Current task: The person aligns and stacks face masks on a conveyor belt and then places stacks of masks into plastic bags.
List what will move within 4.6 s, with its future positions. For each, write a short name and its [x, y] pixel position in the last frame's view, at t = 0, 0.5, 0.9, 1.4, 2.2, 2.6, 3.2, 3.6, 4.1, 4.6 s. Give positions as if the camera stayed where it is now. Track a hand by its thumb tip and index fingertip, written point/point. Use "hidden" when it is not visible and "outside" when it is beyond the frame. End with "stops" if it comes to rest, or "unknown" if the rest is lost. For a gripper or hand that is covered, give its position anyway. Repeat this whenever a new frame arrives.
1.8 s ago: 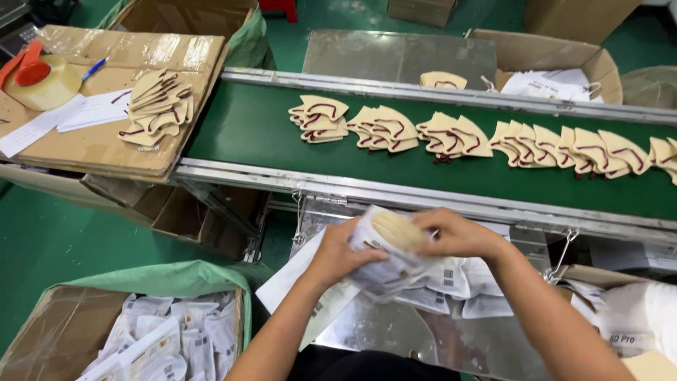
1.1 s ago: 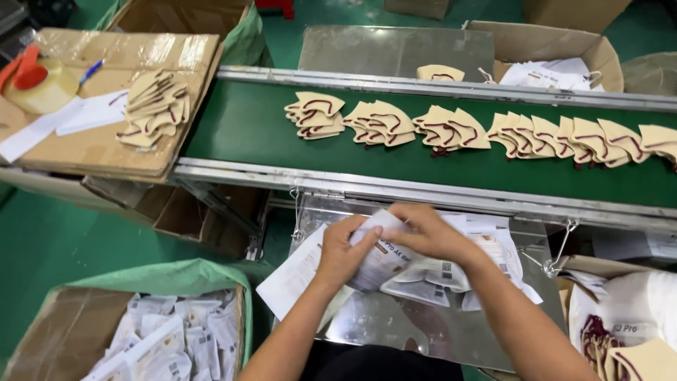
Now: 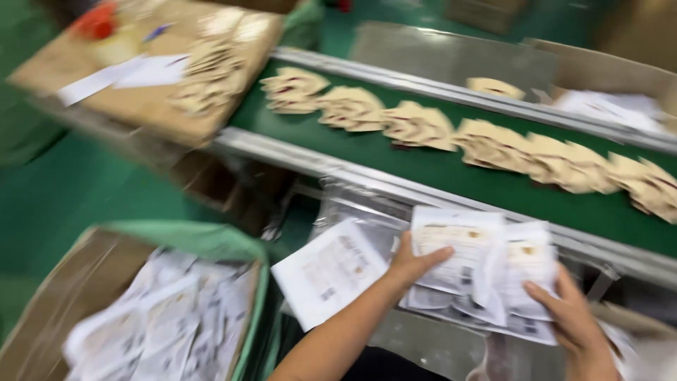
white plastic mask bag: [455, 250] [145, 248] hidden hidden hidden hidden hidden hidden hidden hidden
bunch of filled mask bags: [508, 284] [202, 222] hidden hidden hidden hidden hidden hidden hidden hidden
stack of beige masks: [351, 109] [351, 109] [351, 109] [375, 86] [389, 112] [407, 120] [440, 118] [434, 122] [427, 126] [442, 112]
left hand: [450, 250]/[418, 230] [116, 262]/[33, 259] [326, 43]/[325, 41] [335, 75]/[311, 42] [380, 117]/[379, 113] [396, 122]/[391, 123] [419, 133]/[423, 119] [414, 137]/[416, 127] [419, 112]/[418, 129] [430, 149]/[435, 84]
right hand: [525, 285]/[530, 257] [274, 203]/[288, 151] [419, 133]/[465, 115] [402, 99]/[416, 83] [428, 124]/[443, 107] [465, 132]/[472, 123] [441, 90]/[441, 93] [436, 93]/[434, 97] [436, 121]/[437, 120] [435, 136]/[472, 79]

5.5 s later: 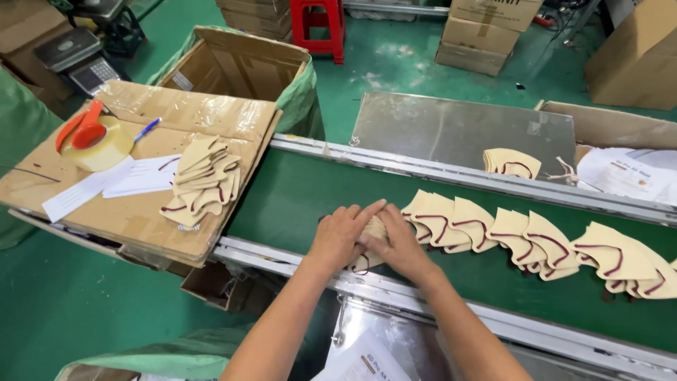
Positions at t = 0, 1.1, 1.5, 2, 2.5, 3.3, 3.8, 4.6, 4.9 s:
stack of beige masks: [369, 237] outside [475, 380] outside outside [476, 368] outside hidden hidden
white plastic mask bag: [362, 362] [362, 362] outside outside outside [402, 374] [431, 380] outside outside
left hand: [361, 244]/[377, 198] outside/[447, 369] [368, 364]/[354, 347] outside outside outside outside outside [456, 364]/[451, 360]
right hand: [362, 239]/[369, 211] outside/[456, 374] [483, 375]/[490, 346] outside/[454, 369] outside outside/[464, 352] outside outside outside

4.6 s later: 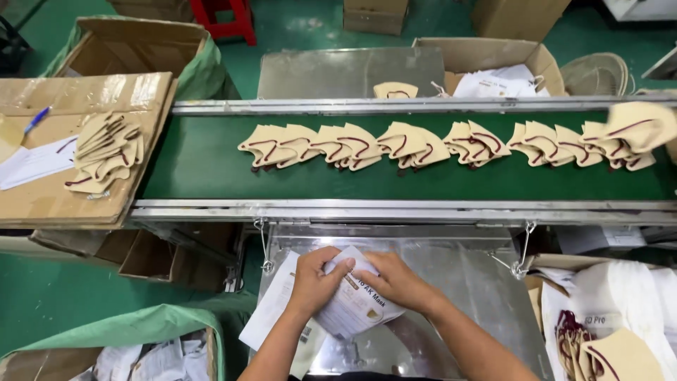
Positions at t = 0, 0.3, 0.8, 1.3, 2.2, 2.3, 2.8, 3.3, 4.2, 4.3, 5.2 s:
white plastic mask bag: [354, 296] [379, 287] [403, 262] stops
stack of beige masks: [347, 146] [347, 146] [263, 137] [235, 136] [334, 139] [348, 133] [351, 146] [336, 144] [298, 154] [295, 154] [374, 214]
white plastic mask bag: [270, 307] [270, 307] [270, 307] [270, 307] [270, 307] [270, 307] [270, 307] [270, 307] [270, 307] [270, 307] [311, 284]
left hand: [349, 263]/[343, 262] [359, 247]/[358, 247] [202, 137]/[191, 137] [228, 149]/[211, 156] [340, 153]/[333, 139] [341, 151]/[338, 127] [354, 175]/[347, 135] [335, 159]/[311, 107] [307, 178]/[300, 129] [307, 181]/[300, 130] [317, 269]/[318, 265]
right hand: [358, 275]/[355, 266] [412, 278]/[418, 281] [331, 153]/[328, 140] [277, 137]/[280, 133] [344, 175]/[348, 146] [364, 160]/[386, 101] [347, 167]/[349, 115] [343, 141]/[344, 133] [297, 178]/[303, 140] [297, 178]/[304, 141] [383, 212]/[386, 192]

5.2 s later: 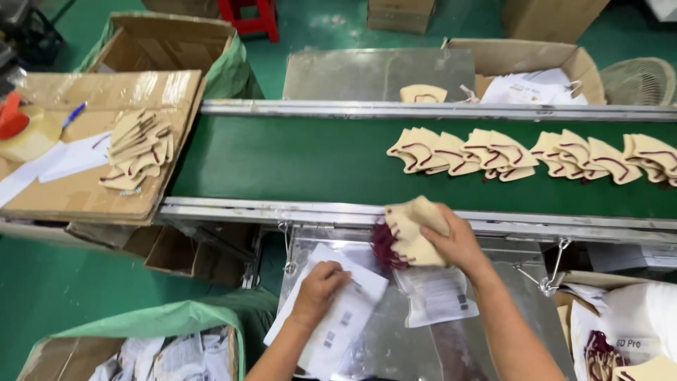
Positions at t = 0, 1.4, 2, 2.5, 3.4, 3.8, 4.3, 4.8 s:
stack of beige masks: [413, 233] [419, 278] [387, 259] [412, 293] hidden hidden hidden hidden
white plastic mask bag: [344, 302] [363, 296] [368, 306] [392, 315] [385, 315] [413, 300] [418, 289] [461, 279]
left hand: [348, 284]/[348, 280] [390, 306]/[398, 296] [392, 289]/[359, 241] [407, 306]/[396, 279] [386, 283]/[382, 282] [416, 283]/[413, 274] [402, 250]/[400, 254] [390, 250]/[387, 233]
right hand: [420, 230]/[423, 209] [420, 272]/[405, 252] [405, 281]/[390, 260] [427, 320]/[427, 306] [389, 291]/[391, 277] [414, 295]/[408, 287] [482, 282]/[475, 284] [527, 180]/[540, 180]

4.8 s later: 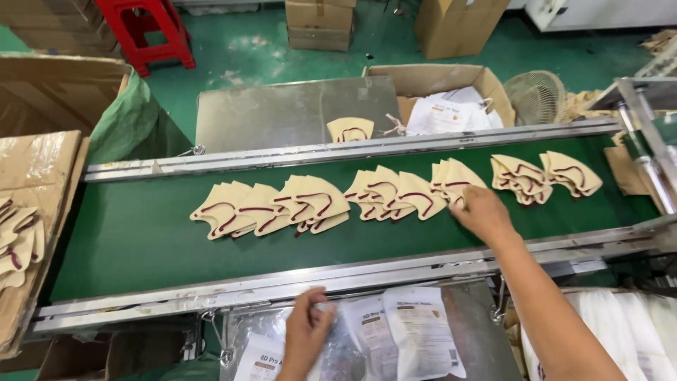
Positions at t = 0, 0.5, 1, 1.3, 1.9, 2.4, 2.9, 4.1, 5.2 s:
stack of beige masks: [315, 203] [306, 203] [274, 207] [289, 209] [278, 230] [326, 217] [304, 253] [315, 246] [366, 352]
white plastic mask bag: [259, 360] [259, 360] [259, 360] [259, 360] [259, 360] [259, 360] [259, 360] [259, 360] outside
left hand: [331, 312]/[326, 292] [214, 194]/[180, 203] [256, 210]/[252, 214] [281, 217]/[271, 196] [292, 251]/[279, 207] [248, 235]/[231, 220] [315, 255]/[306, 226] [268, 284]/[248, 270] outside
right hand: [456, 204]/[468, 203] [377, 185]/[386, 173] [313, 209]/[319, 191] [320, 233]/[330, 175] [277, 247]/[270, 195] [324, 193]/[322, 184] [330, 223]/[329, 214] [331, 243]/[331, 219] [369, 342]/[364, 310]

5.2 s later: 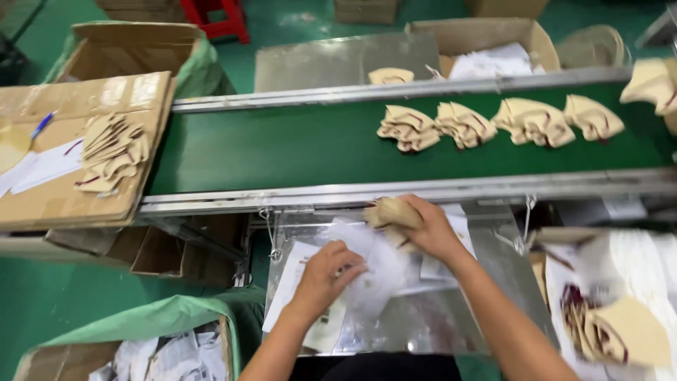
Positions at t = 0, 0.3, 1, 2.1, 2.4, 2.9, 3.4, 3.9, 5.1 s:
stack of beige masks: [394, 219] [399, 239] [400, 229] [383, 255] hidden hidden hidden hidden hidden
white plastic mask bag: [365, 270] [351, 262] [331, 260] [367, 291] [391, 283] [371, 268] [359, 249] [436, 239] hidden
white-beige bunch of masks: [408, 128] [408, 128] [408, 128] [408, 128] [408, 128] [408, 128] [408, 128] [408, 128] [306, 136]
stack of beige masks: [513, 123] [513, 123] [513, 123] [513, 123] [513, 123] [513, 123] [513, 123] [513, 123] [349, 116]
left hand: [363, 272]/[357, 265] [367, 271]/[370, 263] [349, 266]/[347, 258] [376, 272]/[361, 257] [398, 277]/[380, 254] [361, 242]/[356, 242] [331, 216]/[334, 221] [394, 219]/[388, 209] [308, 142]/[288, 143]
right hand: [396, 231]/[394, 206] [406, 233]/[393, 210] [407, 226]/[396, 194] [398, 281]/[397, 268] [404, 281]/[390, 271] [363, 250]/[369, 240] [458, 262]/[460, 266] [549, 181]/[570, 167] [347, 140]/[355, 110]

